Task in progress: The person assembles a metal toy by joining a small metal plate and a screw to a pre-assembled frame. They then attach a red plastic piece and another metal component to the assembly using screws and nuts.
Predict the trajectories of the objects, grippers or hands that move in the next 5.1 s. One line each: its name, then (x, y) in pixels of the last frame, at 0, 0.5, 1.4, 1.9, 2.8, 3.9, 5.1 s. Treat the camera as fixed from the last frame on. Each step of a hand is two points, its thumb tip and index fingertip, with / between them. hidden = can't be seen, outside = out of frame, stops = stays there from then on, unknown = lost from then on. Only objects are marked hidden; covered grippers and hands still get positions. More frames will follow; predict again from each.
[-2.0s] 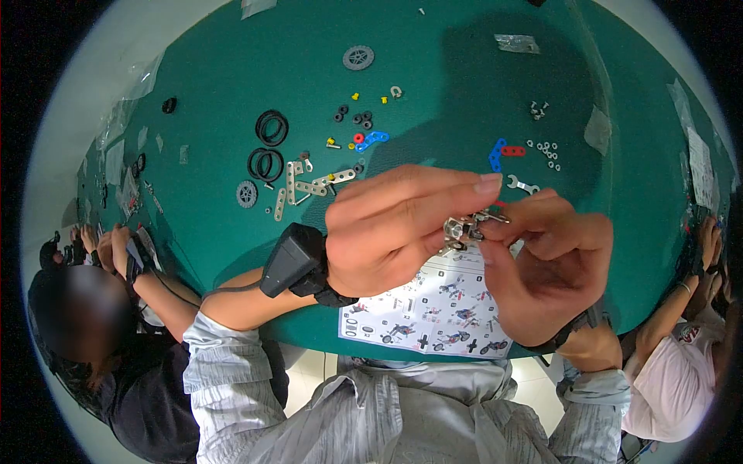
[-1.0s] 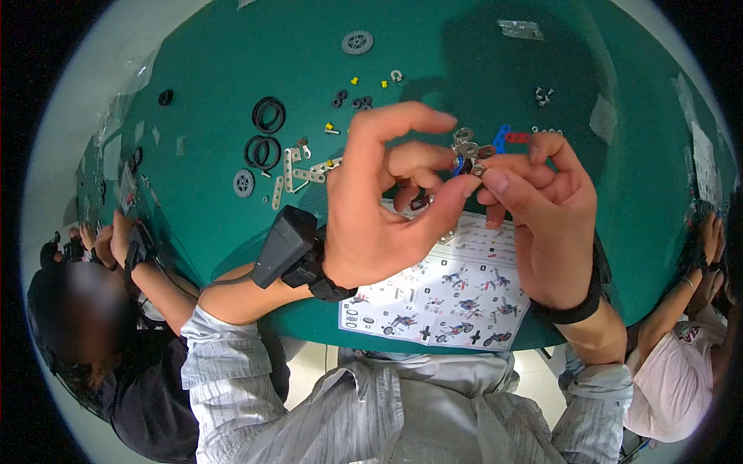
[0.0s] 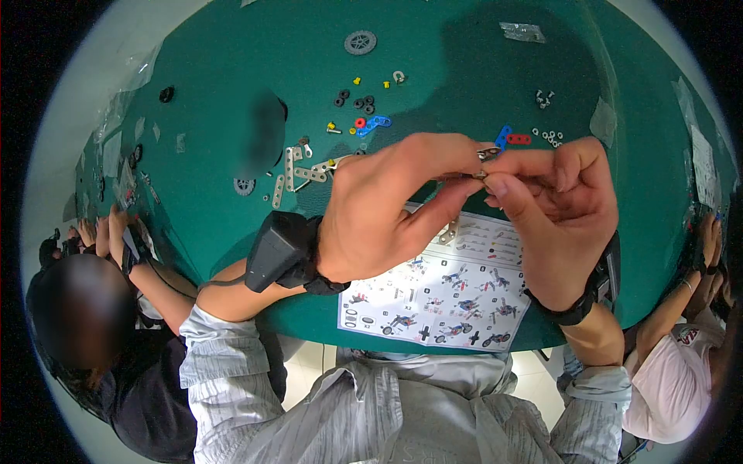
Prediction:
metal toy frame assembly with red and blue pieces: (483, 154) (465, 157) (420, 92) (424, 96) (426, 103) (452, 115) (489, 213)
small bent metal plate: (448, 232) (448, 232) (444, 226) (442, 230) (445, 242) (473, 202) (489, 250)
left hand: (465, 187)/(470, 158) (460, 183)/(460, 153) (414, 99)/(408, 74) (420, 104)/(416, 80) (423, 108)/(417, 83) (434, 138)/(428, 106) (443, 231)/(455, 233)
right hand: (497, 182)/(552, 176) (497, 172)/(548, 175) (478, 243)/(464, 235) (475, 241)/(471, 234) (472, 240)/(473, 231) (489, 206)/(492, 200) (496, 251)/(519, 233)

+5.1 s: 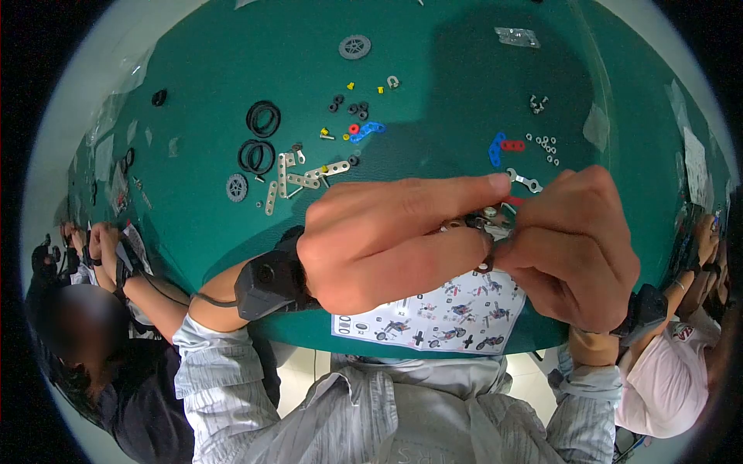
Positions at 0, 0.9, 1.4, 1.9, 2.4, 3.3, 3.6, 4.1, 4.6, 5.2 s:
metal toy frame assembly with red and blue pieces: (483, 222) (481, 235) (474, 149) (456, 139) (478, 206) (488, 222) (486, 213) (485, 212) (479, 194) (446, 171)
small bent metal plate: (485, 261) (483, 276) (513, 191) (505, 217) (501, 225) (497, 242) (500, 232) (496, 232) (516, 227) (601, 185)
left hand: (438, 239)/(450, 242) (454, 258)/(467, 245) (447, 179)/(456, 165) (440, 166)/(441, 141) (463, 232)/(481, 211) (468, 248)/(482, 231) (466, 240)/(482, 223) (465, 238)/(481, 225) (467, 220)/(476, 208) (422, 182)/(406, 163)
right hand: (490, 259)/(513, 242) (489, 266)/(506, 255) (518, 205)/(527, 186) (530, 256)/(531, 214) (530, 265)/(528, 226) (533, 265)/(525, 230) (530, 265)/(527, 233) (515, 256)/(522, 229) (516, 247)/(535, 223) (591, 186)/(616, 177)

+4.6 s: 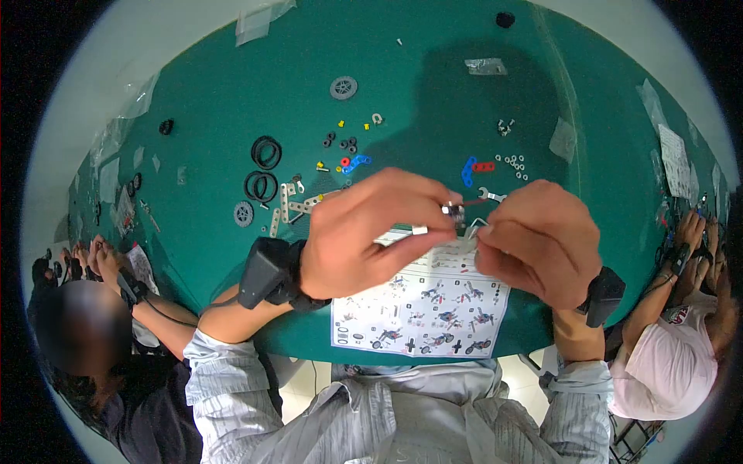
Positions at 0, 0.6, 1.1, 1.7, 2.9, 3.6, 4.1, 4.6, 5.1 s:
metal toy frame assembly with red and blue pieces: (450, 212) (425, 195) (418, 187) stops
small bent metal plate: (476, 235) (547, 194) (526, 190) (526, 190) (548, 178) (444, 233) (406, 238) (409, 229) (408, 228)
left hand: (437, 233)/(442, 223) (404, 205)/(389, 190) (400, 228)/(385, 203) (447, 223)/(456, 210) (432, 198)/(441, 186) (383, 189)/(387, 177) (388, 192)/(393, 179) (391, 189)/(396, 181) (392, 193)/(397, 183)
right hand: (480, 253)/(488, 231) (541, 196)/(557, 185) (529, 195)/(540, 189) (527, 196)/(538, 189) (546, 183)/(543, 181) (450, 239)/(454, 228) (423, 238)/(422, 229) stops

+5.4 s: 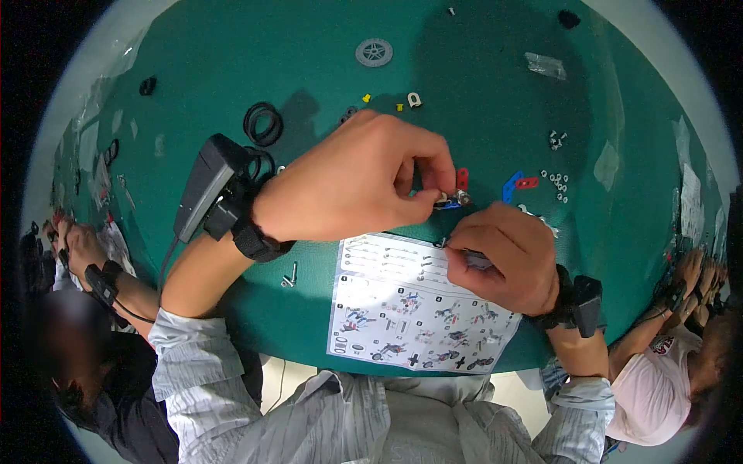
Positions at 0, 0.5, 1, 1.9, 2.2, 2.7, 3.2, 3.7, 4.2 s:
small bent metal plate: (442, 244) (450, 237) (471, 248) (477, 252) (459, 243) (445, 260) (435, 251) stops
left hand: (429, 201)/(442, 187) (420, 199)/(442, 166) (415, 225)/(420, 208) (422, 179)/(427, 165) (429, 174)/(437, 164) (434, 184)/(452, 174) (433, 185)/(441, 177) (435, 195)/(443, 187) (437, 198)/(445, 189)
right hand: (458, 251)/(464, 246) (466, 243)/(469, 238) (476, 250)/(487, 246) (489, 245)/(501, 247) (473, 241)/(484, 239) (465, 255)/(472, 256) (455, 255)/(463, 253) stops

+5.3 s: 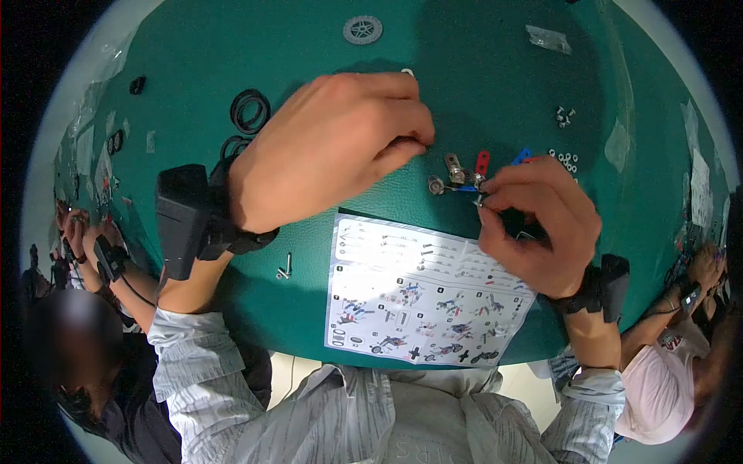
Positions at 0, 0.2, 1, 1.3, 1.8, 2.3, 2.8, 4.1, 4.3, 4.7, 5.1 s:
metal toy frame assembly with red and blue pieces: (463, 179) (461, 179) (429, 217) (441, 214) stops
small bent metal plate: (479, 202) (473, 212) (449, 251) (489, 223) (443, 248) (442, 238) (439, 229) stops
left hand: (405, 148)/(412, 134) (399, 148)/(405, 130) (378, 172)/(379, 159) (386, 182)/(390, 164) (372, 176)/(379, 159) (379, 171)/(385, 161) (413, 189)/(417, 179) (418, 208)/(412, 205) (422, 208)/(413, 208) (424, 211)/(406, 211) (424, 214)/(409, 208)
right hand: (492, 207)/(500, 199) (483, 217)/(491, 211) (462, 246)/(469, 233) (490, 231)/(495, 214) (455, 248)/(456, 236) (457, 242)/(460, 228) (452, 235)/(458, 224) (457, 222)/(458, 215) (456, 223)/(458, 217) (456, 226)/(459, 220) (452, 226)/(464, 223)

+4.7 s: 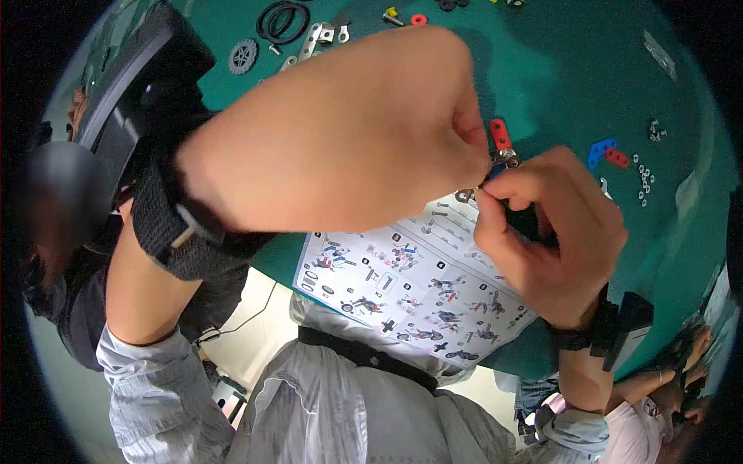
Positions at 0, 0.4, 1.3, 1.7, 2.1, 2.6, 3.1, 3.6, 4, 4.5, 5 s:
left hand: (462, 161)/(437, 154) (461, 164)/(442, 151) (393, 159)/(395, 142) (436, 168)/(437, 145) (466, 157)/(450, 143) (455, 172)/(432, 170) (414, 154)/(420, 134) (431, 165)/(445, 141) (422, 165)/(427, 151) (403, 164)/(407, 145) (465, 151)/(458, 136)
right hand: (495, 196)/(503, 190) (490, 195)/(511, 196) (490, 198)/(510, 198) stops

